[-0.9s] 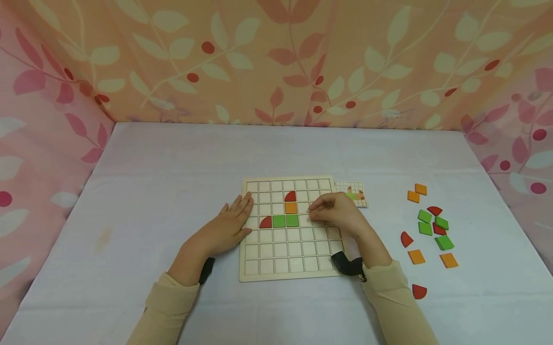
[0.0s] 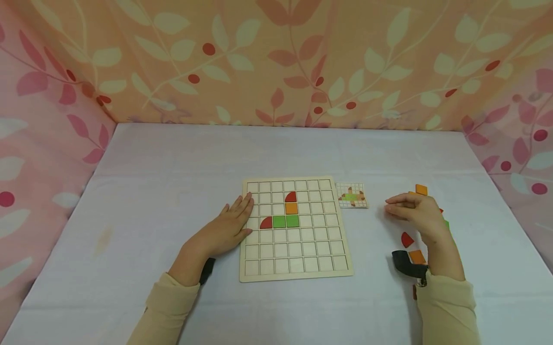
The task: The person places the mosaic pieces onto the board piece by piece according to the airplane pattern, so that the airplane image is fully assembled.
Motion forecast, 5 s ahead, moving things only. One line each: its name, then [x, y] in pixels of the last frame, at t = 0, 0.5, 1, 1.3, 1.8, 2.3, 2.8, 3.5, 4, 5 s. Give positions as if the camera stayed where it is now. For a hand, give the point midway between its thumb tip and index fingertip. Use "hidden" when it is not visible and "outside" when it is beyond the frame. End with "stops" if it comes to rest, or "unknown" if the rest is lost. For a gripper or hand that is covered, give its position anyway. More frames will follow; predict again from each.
green square tile: [425, 217] [425, 217] [425, 217] [425, 217] [424, 218] [414, 210] [393, 201] [344, 195] [318, 206] [307, 219]
right hand: [385, 206] [414, 210] [430, 215] [431, 218] [429, 218] [420, 210] [399, 202] [347, 195] [322, 204] [310, 217]

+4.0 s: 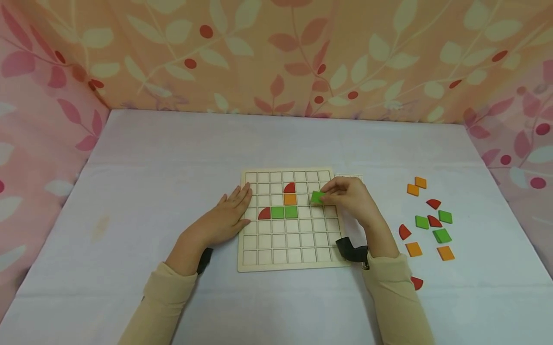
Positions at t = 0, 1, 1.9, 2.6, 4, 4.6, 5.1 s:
green square tile: [317, 198] [305, 211] stops
orange square tile: [413, 190] [413, 190] [413, 190] hidden [412, 192] [411, 193] [398, 189]
right hand: [321, 197] [308, 209] [318, 204] [396, 189] [416, 193] [416, 194] [403, 190]

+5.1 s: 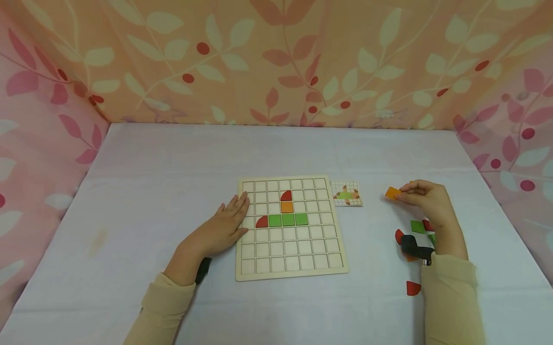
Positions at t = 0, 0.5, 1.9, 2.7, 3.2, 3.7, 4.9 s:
orange square tile: [392, 194] [367, 194] [317, 211] [315, 219] stops
right hand: [398, 194] [373, 193] [322, 209] [318, 216] [318, 215] [323, 211] [402, 188]

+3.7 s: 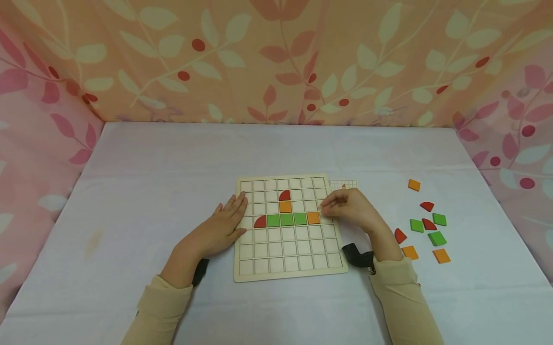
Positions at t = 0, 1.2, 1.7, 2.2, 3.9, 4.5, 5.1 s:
orange square tile: [414, 185] hidden [416, 186] [416, 187] [407, 179] [384, 182] [349, 197]
right hand: [322, 211] [401, 186] [420, 184] [420, 183] [408, 178] [387, 182] [351, 197]

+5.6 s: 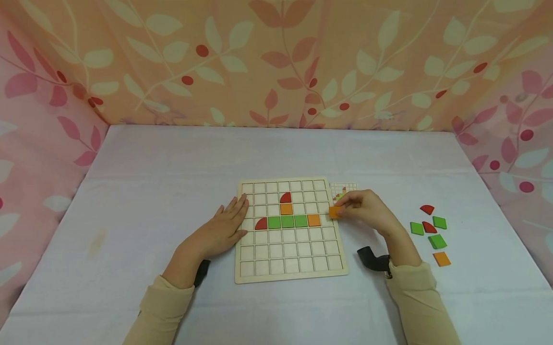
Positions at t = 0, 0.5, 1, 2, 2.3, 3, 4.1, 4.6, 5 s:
orange square tile: [335, 212] [328, 219] stops
right hand: [337, 211] [329, 217] [329, 217] [334, 215] [349, 208] [400, 202] [428, 205] stops

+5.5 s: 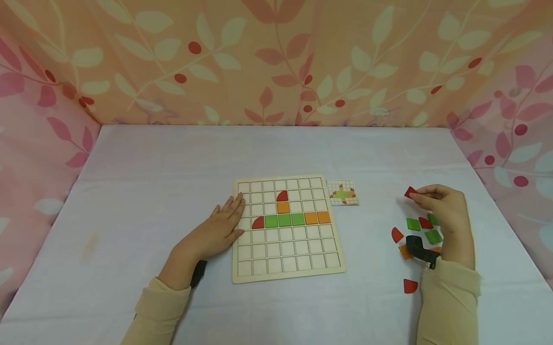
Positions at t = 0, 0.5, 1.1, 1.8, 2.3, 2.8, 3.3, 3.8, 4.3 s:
red quarter-circle tile: [410, 193] [396, 190] [365, 192] [326, 203] [320, 205] stops
right hand: [414, 194] [400, 191] [369, 193] [329, 203] [324, 205] [328, 205] [324, 205] [323, 205] [358, 206]

